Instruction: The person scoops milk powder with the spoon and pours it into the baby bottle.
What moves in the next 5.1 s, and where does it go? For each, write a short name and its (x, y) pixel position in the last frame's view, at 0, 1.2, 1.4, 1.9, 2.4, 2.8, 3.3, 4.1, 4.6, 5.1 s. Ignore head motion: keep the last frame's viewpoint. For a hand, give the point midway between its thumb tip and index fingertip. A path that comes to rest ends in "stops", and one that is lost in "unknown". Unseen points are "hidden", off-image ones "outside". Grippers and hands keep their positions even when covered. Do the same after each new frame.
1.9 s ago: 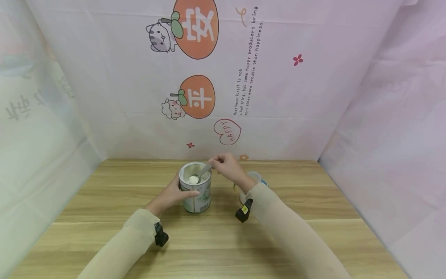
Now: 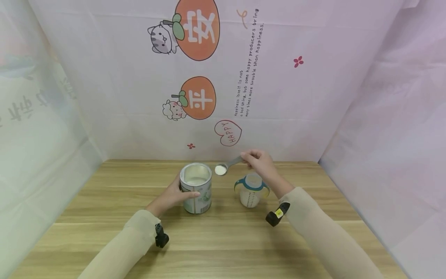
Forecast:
metal measuring spoon: (229, 164) (260, 169) (263, 170) (264, 172) (262, 176) stops
right hand: (247, 157) (278, 164) (281, 166) (282, 168) (276, 173) (272, 176) (268, 180) (265, 181) (269, 177) (273, 173)

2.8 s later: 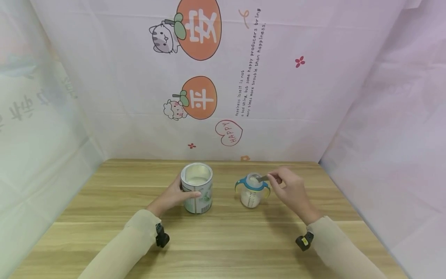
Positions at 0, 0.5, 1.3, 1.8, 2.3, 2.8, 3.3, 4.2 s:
metal measuring spoon: (263, 179) (262, 178) (262, 179) (263, 177) (263, 176) (265, 172) (263, 169) (239, 166)
right hand: (273, 176) (269, 180) (266, 181) (270, 177) (274, 174) (280, 167) (281, 165) (258, 161)

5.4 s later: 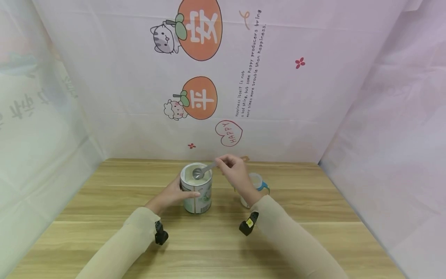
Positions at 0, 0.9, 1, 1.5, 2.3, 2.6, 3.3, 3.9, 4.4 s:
metal measuring spoon: (206, 169) (199, 172) (199, 172) (198, 176) (196, 180) (195, 181) (194, 182) (194, 179) (195, 177)
right hand: (220, 161) (206, 166) (206, 166) (201, 169) (198, 175) (198, 176) (197, 177) (197, 175) (201, 169)

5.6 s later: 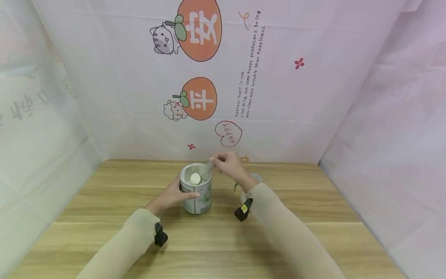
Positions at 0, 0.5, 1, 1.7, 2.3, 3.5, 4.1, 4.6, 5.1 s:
metal measuring spoon: (203, 172) (204, 170) (206, 167) (216, 165) (237, 163) (263, 170) (262, 173) (260, 175) (259, 179)
right hand: (215, 161) (217, 161) (220, 157) (232, 156) (252, 156) (280, 163) (276, 166) (269, 171) (262, 180)

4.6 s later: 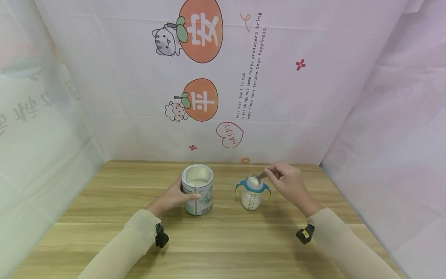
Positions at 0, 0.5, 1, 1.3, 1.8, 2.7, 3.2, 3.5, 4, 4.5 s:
metal measuring spoon: (261, 176) (260, 180) (258, 179) (259, 178) (263, 177) (263, 170) (259, 169) (254, 167) (241, 165) (226, 164)
right hand: (270, 172) (264, 181) (262, 182) (263, 181) (267, 177) (277, 164) (276, 163) (271, 162) (258, 159) (243, 157)

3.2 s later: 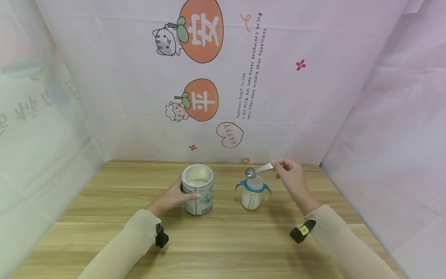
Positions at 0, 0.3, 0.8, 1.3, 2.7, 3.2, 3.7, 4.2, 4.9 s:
metal measuring spoon: (259, 169) (254, 167) (241, 165) (226, 164) (204, 174) (200, 178) (198, 183) stops
right hand: (276, 163) (271, 162) (258, 159) (243, 157) (208, 168) (201, 172) (200, 179) stops

